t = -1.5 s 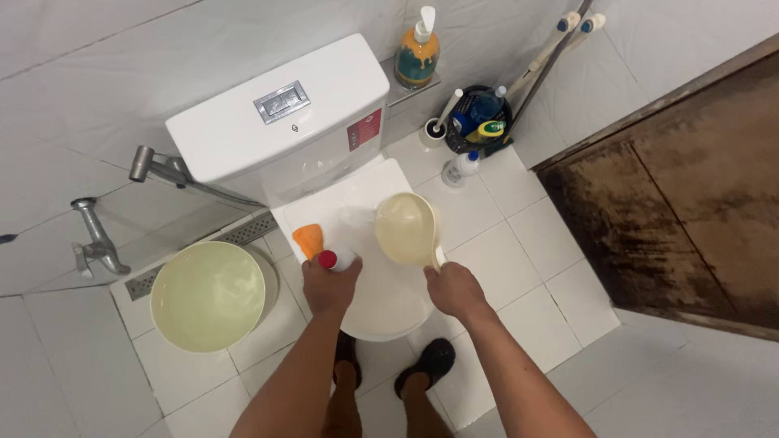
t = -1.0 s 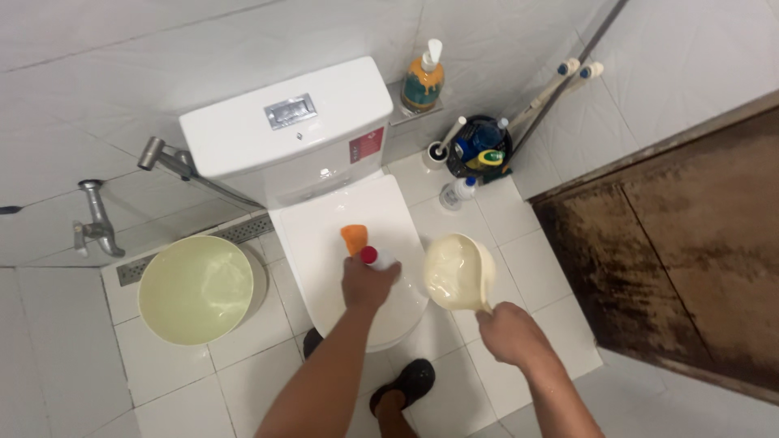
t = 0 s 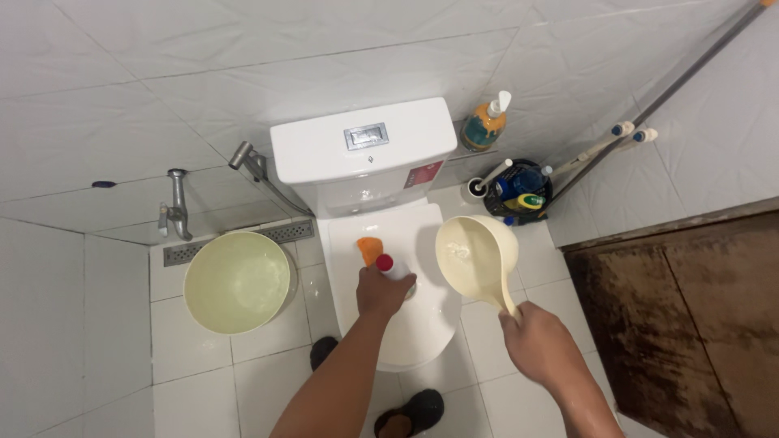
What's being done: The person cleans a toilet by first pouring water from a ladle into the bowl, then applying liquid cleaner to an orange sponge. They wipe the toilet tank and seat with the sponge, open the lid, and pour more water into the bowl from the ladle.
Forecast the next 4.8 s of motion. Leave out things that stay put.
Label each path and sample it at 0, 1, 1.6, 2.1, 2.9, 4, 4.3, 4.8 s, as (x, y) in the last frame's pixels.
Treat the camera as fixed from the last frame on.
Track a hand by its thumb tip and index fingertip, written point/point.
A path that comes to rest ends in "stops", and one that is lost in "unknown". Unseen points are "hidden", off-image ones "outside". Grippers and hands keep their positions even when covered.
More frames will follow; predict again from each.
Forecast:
cream plastic water ladle: (477, 258) (479, 234) (384, 250) (289, 229) (282, 251) outside outside outside
orange sponge: (369, 251) (427, 254) (322, 301) (107, 349) (137, 282) outside outside outside
white bottle with red cap: (393, 270) (438, 285) (338, 333) (141, 359) (154, 311) outside outside outside
left hand: (415, 278)/(382, 268) (453, 303)/(433, 281) (355, 342)/(332, 320) (151, 360)/(132, 353) (163, 324)/(152, 300) outside outside outside
right hand: (504, 312)/(515, 332) (511, 321)/(523, 325) (391, 298)/(401, 301) (267, 270)/(272, 259) (233, 295)/(247, 310) outside outside outside

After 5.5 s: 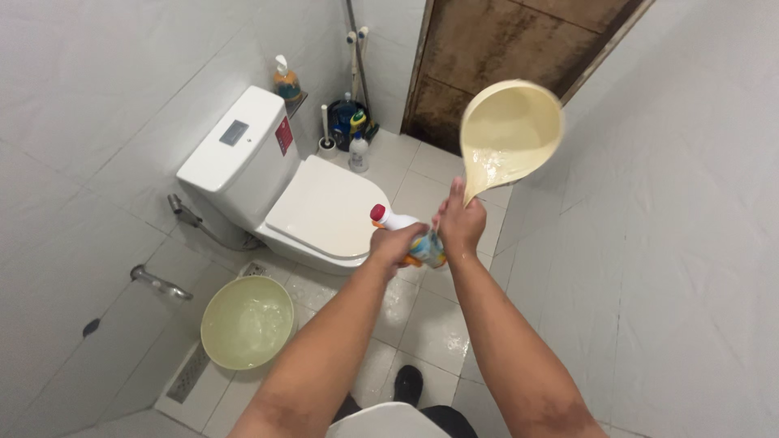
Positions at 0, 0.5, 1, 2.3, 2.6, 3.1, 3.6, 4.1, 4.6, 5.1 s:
cream plastic water ladle: (509, 136) (529, 118) (455, 159) (259, 334) stops
orange sponge: (409, 259) (434, 252) (377, 243) (296, 293) (344, 224) (415, 124) (419, 40) outside outside outside
white bottle with red cap: (410, 235) (418, 222) (400, 260) (298, 314) (349, 240) (432, 124) (437, 17) outside outside outside
left hand: (424, 227)/(415, 232) (436, 210)/(426, 226) (417, 264)/(397, 261) (324, 330)/(309, 317) (370, 262)/(348, 249) (439, 160)/(414, 146) (439, 70)/(421, 64) (410, 23)/(395, 18) (402, 1)/(382, 4) (416, 3)/(393, 6)
right hand: (459, 177)/(448, 204) (458, 154)/(453, 162) (443, 201)/(446, 211) (333, 302)/(324, 280) (353, 261)/(355, 234) (429, 144)/(429, 136) (438, 29)/(432, 25) outside outside outside

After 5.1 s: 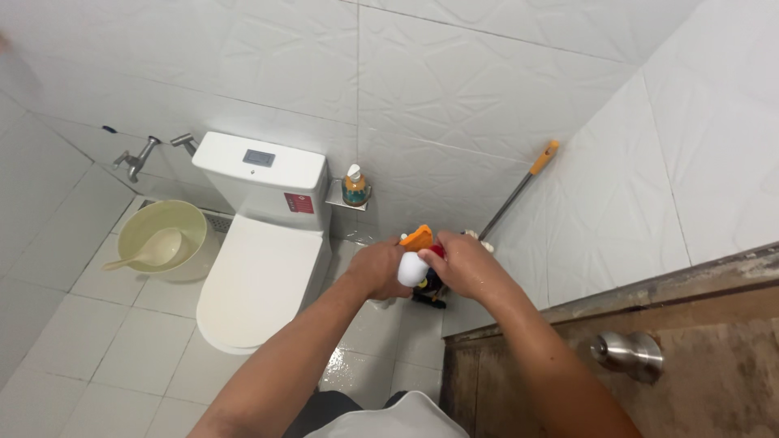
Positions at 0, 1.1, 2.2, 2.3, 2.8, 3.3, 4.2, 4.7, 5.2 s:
orange sponge: (417, 238) (331, 272) (344, 283) (344, 283) (347, 285) (351, 286) (353, 284) (355, 283) (354, 276)
white bottle with red cap: (415, 268) (413, 240) (391, 267) (384, 273) stops
yellow cleaner bottle with green cap: (412, 270) (412, 270) (412, 270) (412, 270) (412, 270) (410, 279) (414, 273) (412, 272) (394, 264)
left hand: (407, 297)/(399, 265) (325, 286)/(333, 281) (339, 292)/(342, 282) (340, 291)/(342, 278) (342, 294)/(345, 282) (348, 293)/(351, 282) (349, 291)/(353, 279) (350, 291)/(354, 279) (361, 289)/(356, 274)
right hand: (422, 253)/(437, 254) (429, 244)/(438, 240) (396, 258)/(405, 249) (386, 266)/(393, 260) (373, 292)/(385, 279) (409, 286)/(425, 273) (415, 273)/(426, 263) (412, 270)/(424, 261) (391, 264)/(401, 251)

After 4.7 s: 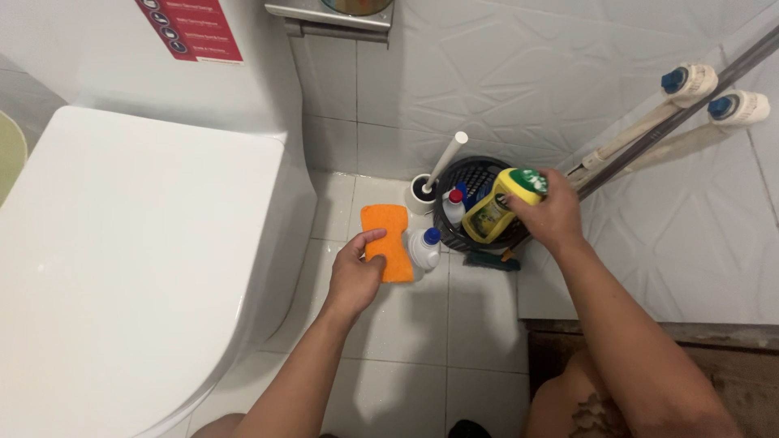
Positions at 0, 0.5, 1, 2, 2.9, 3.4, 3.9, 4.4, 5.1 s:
orange sponge: (388, 242) (385, 225) (394, 219) (362, 208) (373, 212) (375, 200) (386, 200) (388, 210) (388, 210)
yellow cleaner bottle with green cap: (502, 204) (486, 181) (427, 241) (497, 195) (488, 136) (502, 170) (494, 196) (508, 201) (513, 181)
left hand: (381, 261)/(383, 234) (408, 253)/(387, 222) (428, 268)/(414, 219) (356, 228)/(340, 178) (349, 211)/(353, 187) (349, 205)/(356, 182) (359, 208)/(368, 183) (362, 217)/(370, 192) (365, 218)/(371, 191)
right hand: (508, 197)/(533, 174) (492, 174)/(519, 134) (420, 225)/(421, 190) (434, 218)/(419, 183) (416, 192)/(404, 165) (434, 212)/(412, 185) (464, 199)/(461, 165) (505, 196)/(525, 177) (484, 230)/(495, 245)

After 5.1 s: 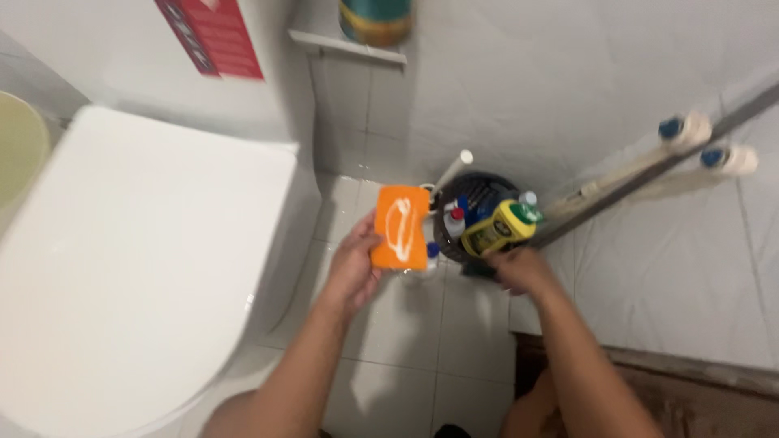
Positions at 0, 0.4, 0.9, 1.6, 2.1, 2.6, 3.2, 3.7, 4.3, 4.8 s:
orange sponge: (402, 227) (401, 191) outside outside outside outside outside outside outside outside
left hand: (380, 234)/(385, 208) (373, 206)/(369, 166) outside outside outside outside outside outside outside outside
right hand: (488, 250)/(497, 265) (401, 192)/(398, 188) outside outside outside outside outside outside outside outside

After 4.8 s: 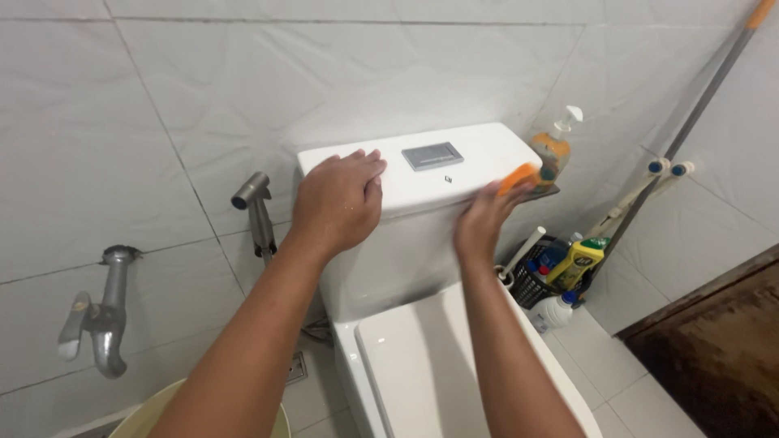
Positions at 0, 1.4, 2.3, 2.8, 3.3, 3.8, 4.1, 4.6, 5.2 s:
orange sponge: (515, 180) (507, 193) (438, 243) (427, 260) (395, 266) (368, 234) (348, 239) (311, 215) (299, 178)
left hand: (371, 180)/(382, 167) (361, 182)/(378, 170) (360, 186)/(374, 173) (360, 186)/(378, 176) (363, 180)/(374, 170) (354, 271)/(353, 249) (386, 281)/(351, 244) (343, 234)/(310, 206) (306, 201)/(289, 167)
right hand: (494, 188)/(523, 189) (493, 204)/(490, 207) (435, 258)/(439, 258) (419, 269)/(422, 269) (393, 275)/(399, 273) (367, 248)/(361, 239) (374, 257)/(355, 238) (382, 185)/(379, 183) (358, 177)/(354, 164)

